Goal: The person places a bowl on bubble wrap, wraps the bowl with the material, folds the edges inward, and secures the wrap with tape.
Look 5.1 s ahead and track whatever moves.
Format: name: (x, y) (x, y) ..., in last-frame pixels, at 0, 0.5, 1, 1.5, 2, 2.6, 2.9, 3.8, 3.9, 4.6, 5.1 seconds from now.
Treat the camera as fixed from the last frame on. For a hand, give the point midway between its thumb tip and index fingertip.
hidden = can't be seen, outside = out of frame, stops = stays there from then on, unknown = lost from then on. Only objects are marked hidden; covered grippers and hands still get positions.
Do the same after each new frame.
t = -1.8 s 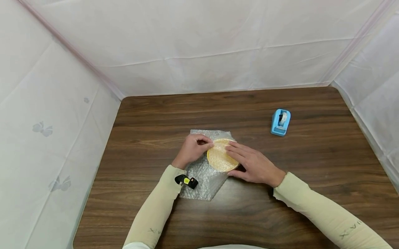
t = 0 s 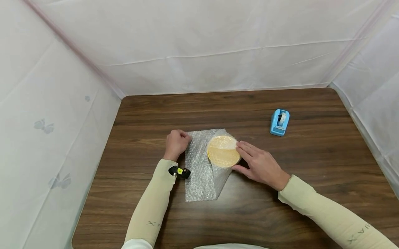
bubble wrap sheet: (209, 164) (208, 163) (208, 164) (215, 162) (218, 161) (217, 160) (217, 160) (212, 162) stops
left hand: (185, 138) (187, 136) (195, 133) (209, 142) (216, 149) (216, 155) (217, 156) (203, 146) (206, 149) (209, 152) (209, 153)
right hand: (229, 159) (229, 160) (227, 161) (227, 161) (225, 162) (221, 162) (220, 162) (219, 162) (218, 162) stops

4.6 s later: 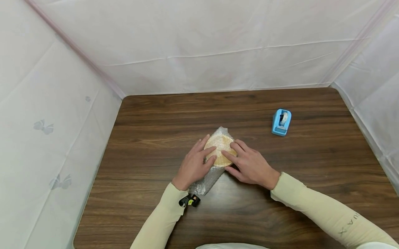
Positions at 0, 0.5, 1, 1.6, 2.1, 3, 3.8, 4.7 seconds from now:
bubble wrap sheet: (214, 161) (214, 161) (210, 163) (208, 162) (212, 159) (215, 155) (218, 151) (218, 150)
left hand: (211, 152) (211, 153) (195, 154) (179, 188) (190, 172) (199, 158) (215, 141) (215, 141)

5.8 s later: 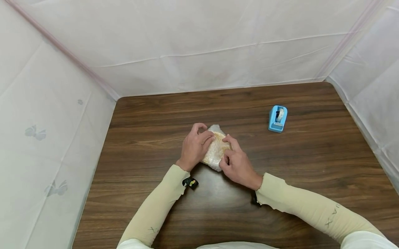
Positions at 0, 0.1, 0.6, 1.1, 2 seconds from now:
left hand: (209, 137) (210, 137) (209, 139) (205, 147) (208, 150)
right hand: (222, 163) (222, 162) (212, 150) (211, 153) (235, 139)

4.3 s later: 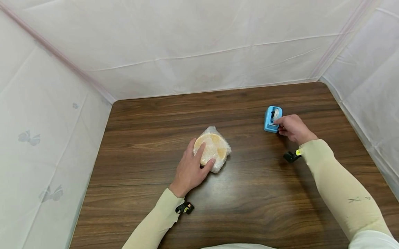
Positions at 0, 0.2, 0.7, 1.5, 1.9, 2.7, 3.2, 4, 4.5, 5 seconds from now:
piece of clear tape: hidden hidden hidden (274, 123) (273, 127) (272, 129) (272, 131) (244, 130) (218, 135) (215, 137)
right hand: (270, 123) (271, 123) (271, 120) (270, 124) (267, 129) (266, 129) (266, 133) (239, 130) (213, 135) (210, 136)

